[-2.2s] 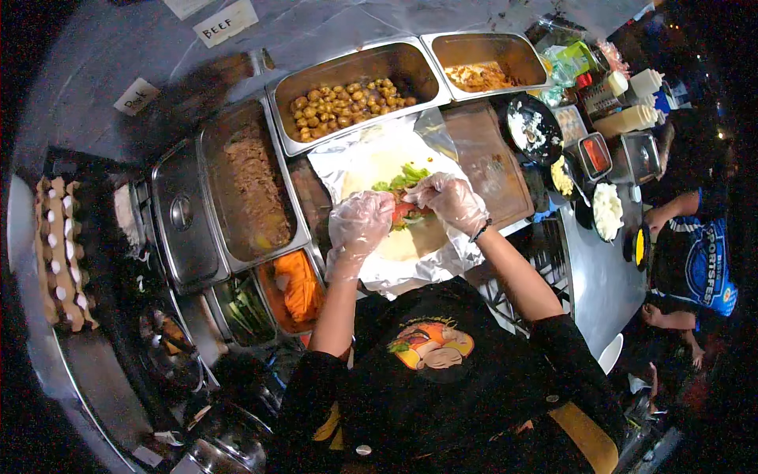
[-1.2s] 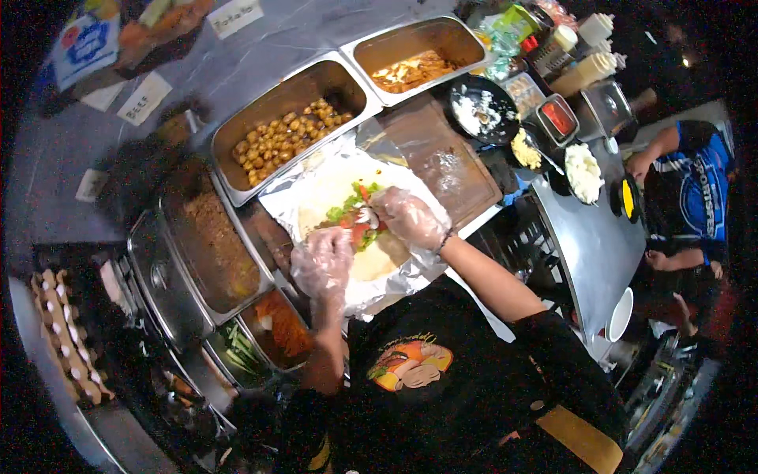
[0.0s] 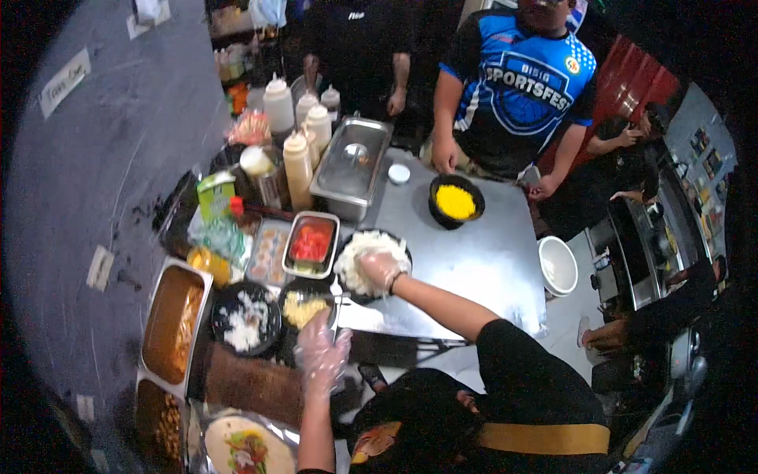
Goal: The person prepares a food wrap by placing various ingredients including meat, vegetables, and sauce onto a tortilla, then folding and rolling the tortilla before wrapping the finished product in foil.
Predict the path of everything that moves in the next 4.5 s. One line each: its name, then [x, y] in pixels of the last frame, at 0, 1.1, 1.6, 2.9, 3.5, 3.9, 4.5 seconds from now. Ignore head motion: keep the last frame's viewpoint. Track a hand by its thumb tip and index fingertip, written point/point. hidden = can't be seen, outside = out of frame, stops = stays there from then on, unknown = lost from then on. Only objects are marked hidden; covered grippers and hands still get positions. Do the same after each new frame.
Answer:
left hand: [348, 332]/[325, 307] [256, 453]/[246, 450] outside/[238, 467] [262, 450]/[229, 437] [276, 469]/[219, 456] [274, 463]/[235, 463] [277, 449]/[241, 454]
right hand: [363, 263]/[367, 263] [253, 450]/[253, 446] [249, 463]/[246, 459] [243, 442]/[229, 429] [257, 455]/[220, 437] [366, 271]/[360, 262] [374, 255]/[374, 253]

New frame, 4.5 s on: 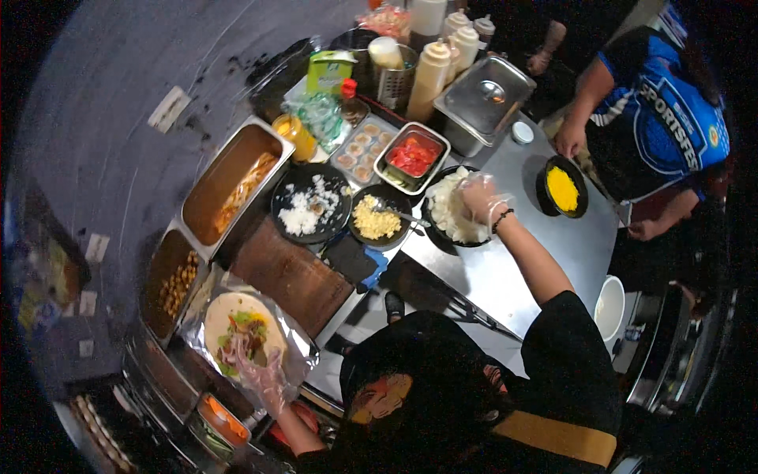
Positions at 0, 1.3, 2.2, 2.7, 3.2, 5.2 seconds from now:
left hand: [275, 348]/[237, 339] [248, 371]/[227, 365] [238, 344]/[240, 345] [227, 370]/[223, 360] [250, 370]/[251, 371] [285, 205]/[278, 192]
right hand: [466, 198]/[466, 195] [258, 314]/[263, 305] [250, 338]/[252, 333] [239, 355]/[236, 350] [420, 166]/[425, 163] [407, 165]/[411, 159]

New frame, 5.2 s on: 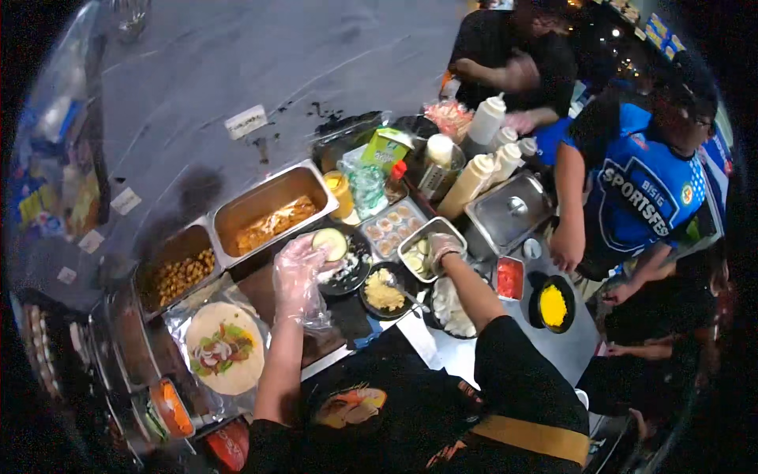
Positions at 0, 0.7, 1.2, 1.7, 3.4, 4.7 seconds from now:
cucumber slices: [329, 244] [296, 322] [296, 319] [299, 317] [286, 330] [245, 413]
cucumber slices: hidden [426, 247] [331, 314] hidden hidden hidden
left hand: [327, 248]/[323, 234] [314, 333]/[300, 313] [319, 330]/[302, 310] [318, 329]/[304, 309] [311, 332]/[301, 318] [213, 448]/[197, 441]
right hand: [429, 249]/[434, 244] [433, 246]/[436, 236] [338, 309]/[340, 298] [317, 317]/[314, 304] [314, 317]/[316, 308] [98, 445]/[82, 429]

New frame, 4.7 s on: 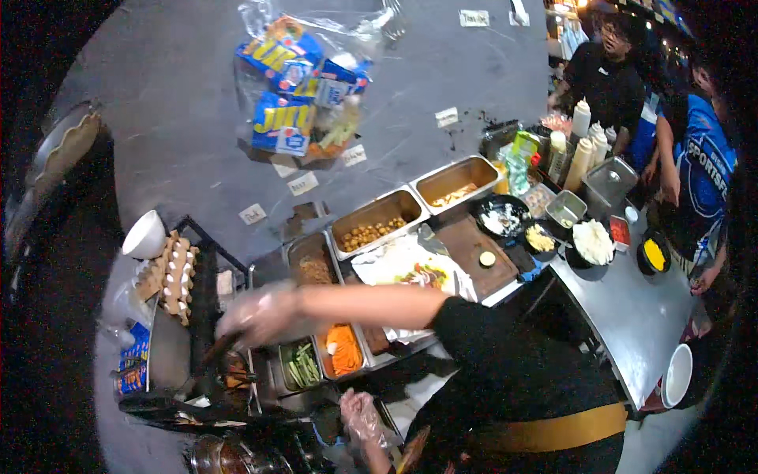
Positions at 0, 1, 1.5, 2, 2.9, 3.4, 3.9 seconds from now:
kitchen knife: [213, 354] [484, 259] [484, 270] [459, 226] hidden hidden hidden
left hand: [370, 393]/[352, 387] [484, 278]/[482, 273] [483, 283]/[484, 275] [454, 305]/[451, 297] [349, 412]/[339, 407] [367, 413]/[354, 406] [382, 374]/[377, 367]
right hand: [247, 344]/[228, 328] [509, 281]/[510, 274] [508, 285]/[508, 280] [477, 258]/[470, 241] [198, 340]/[197, 338] [178, 385]/[187, 379] [384, 332]/[372, 325]

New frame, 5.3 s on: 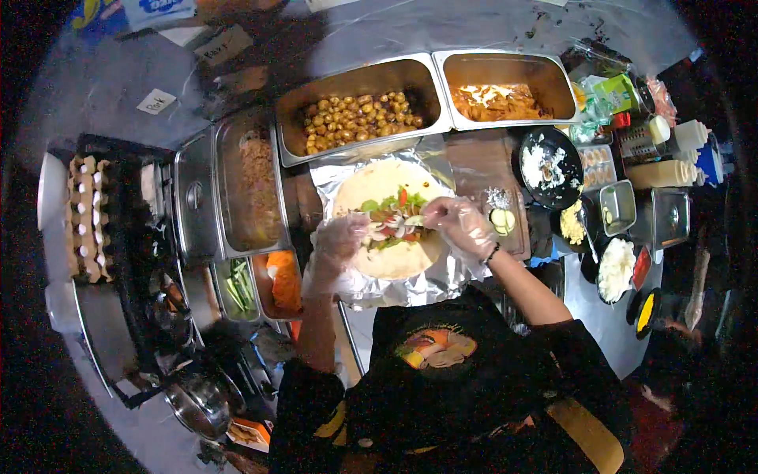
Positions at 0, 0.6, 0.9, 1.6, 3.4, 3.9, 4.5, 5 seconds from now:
left hand: [361, 232]/[362, 226] [360, 226]/[366, 222] [451, 227]/[458, 211] [477, 206]/[474, 194] [415, 204]/[417, 202] [421, 207]/[422, 195] [497, 223]/[491, 214] [408, 246]/[404, 234]
right hand: [431, 219]/[427, 210] [439, 213]/[444, 206] [506, 216]/[508, 217] [495, 204]/[496, 207] [499, 214]/[512, 205] [495, 224]/[505, 213] [512, 228]/[517, 226] [510, 222]/[514, 219]

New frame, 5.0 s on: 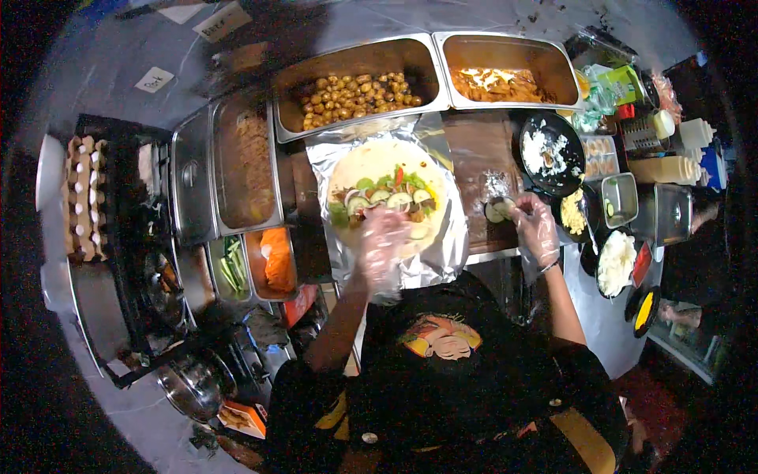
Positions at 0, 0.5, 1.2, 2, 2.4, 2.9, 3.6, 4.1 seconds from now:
cucumber slices: [496, 210] [496, 210] [500, 212] [501, 182] [484, 184] [518, 197] [390, 216] [391, 209]
left hand: [404, 226]/[400, 213] [369, 220]/[359, 210] [381, 233]/[381, 228] [498, 211]/[497, 202] [515, 219]/[517, 204] [494, 201]/[497, 193] [326, 218]/[320, 210] [323, 215]/[316, 208]
right hand: [510, 207]/[514, 205] [425, 210]/[426, 207] [513, 212]/[518, 201] [508, 183]/[512, 183] [493, 184]/[494, 179] [523, 202]/[526, 194] [395, 223]/[396, 222] [400, 216]/[401, 216]

